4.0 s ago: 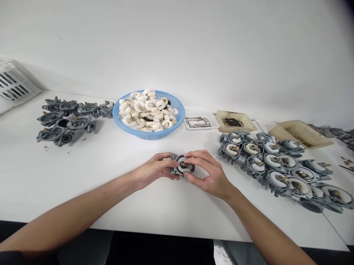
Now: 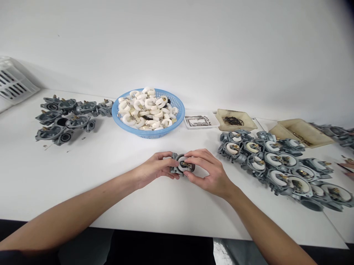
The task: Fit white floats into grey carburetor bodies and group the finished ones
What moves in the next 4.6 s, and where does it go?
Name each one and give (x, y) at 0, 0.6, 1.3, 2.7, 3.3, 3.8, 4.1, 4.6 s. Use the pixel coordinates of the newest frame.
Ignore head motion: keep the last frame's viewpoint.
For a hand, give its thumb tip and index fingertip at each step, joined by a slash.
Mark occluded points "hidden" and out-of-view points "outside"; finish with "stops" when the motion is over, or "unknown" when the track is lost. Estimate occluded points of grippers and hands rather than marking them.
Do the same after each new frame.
right hand: (187, 171)/(184, 163) (186, 170)/(181, 161) (199, 137)/(197, 136) (196, 122)/(197, 117) (196, 122)/(199, 118) (197, 122)/(199, 118) stops

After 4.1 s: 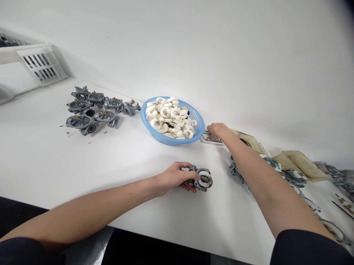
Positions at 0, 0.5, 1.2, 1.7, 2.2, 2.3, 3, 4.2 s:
small metal hinge pin: hidden hidden hidden hidden (217, 131) (219, 134) (211, 178) (210, 180)
left hand: (203, 178)/(199, 178) (203, 178)/(200, 177) (204, 179)/(200, 178) (204, 179)/(200, 178) (203, 178)/(199, 178) (203, 179)/(200, 178) (203, 186)/(196, 172) (201, 188)/(196, 176)
right hand: (209, 136)/(210, 133) (211, 136)/(213, 133) (214, 138)/(215, 136) (210, 135)/(210, 131) (219, 132)/(219, 133) (222, 136)/(220, 137) (214, 179)/(213, 180) (212, 181)/(209, 182)

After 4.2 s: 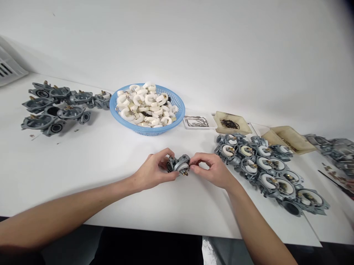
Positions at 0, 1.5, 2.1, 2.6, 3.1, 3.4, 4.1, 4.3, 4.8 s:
right hand: (191, 166)/(189, 167) (192, 166)/(189, 168) (189, 163)/(189, 168) (190, 162)/(189, 166) (188, 163)/(189, 163) (191, 161)/(191, 163) (191, 163)/(190, 165) (191, 164)/(189, 166) (191, 166)/(187, 158)

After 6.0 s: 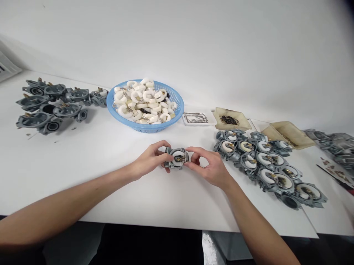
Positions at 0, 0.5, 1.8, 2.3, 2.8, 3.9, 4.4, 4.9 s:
grey carburetor body with white float: (177, 158) (177, 158) (177, 166) (176, 167) (176, 165) (176, 164) (175, 162) (176, 160)
left hand: (175, 156)/(172, 152) (176, 157)/(171, 152) (179, 157)/(173, 159) (180, 161)/(173, 160) (180, 155)/(172, 161) (180, 157)/(171, 159) (179, 153)/(171, 158) (177, 148)/(172, 158)
right hand: (187, 163)/(184, 151) (187, 163)/(184, 151) (189, 161)/(186, 160) (188, 164)/(187, 164) (185, 171)/(184, 157) (186, 163)/(184, 156) (184, 171)/(184, 155) (184, 169)/(183, 157)

